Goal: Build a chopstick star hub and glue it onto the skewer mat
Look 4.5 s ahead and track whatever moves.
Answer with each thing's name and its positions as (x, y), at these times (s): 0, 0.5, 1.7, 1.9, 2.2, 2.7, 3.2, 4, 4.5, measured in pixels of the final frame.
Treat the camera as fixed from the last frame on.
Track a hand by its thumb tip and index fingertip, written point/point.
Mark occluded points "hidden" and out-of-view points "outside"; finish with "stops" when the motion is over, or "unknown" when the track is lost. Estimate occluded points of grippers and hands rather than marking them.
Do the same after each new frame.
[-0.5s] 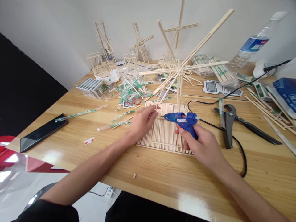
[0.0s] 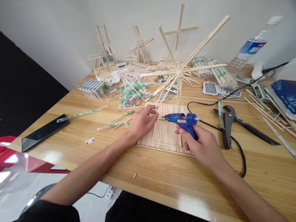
blue hot glue gun: (184, 121) (184, 122) (187, 126) (186, 129) (181, 138) stops
left hand: (156, 114)/(157, 110) (156, 114)/(158, 113) (146, 116)/(155, 116) (147, 116)/(153, 117) (149, 115)/(150, 117) (147, 117)/(149, 117) (147, 117)/(148, 118) (148, 118)/(148, 120) (147, 118)/(148, 121)
right hand: (179, 129)/(178, 132) (179, 129)/(178, 133) (182, 133)/(180, 137) (181, 136)/(181, 143) (179, 144)/(182, 156) (177, 144)/(184, 158) (176, 145)/(186, 158) stops

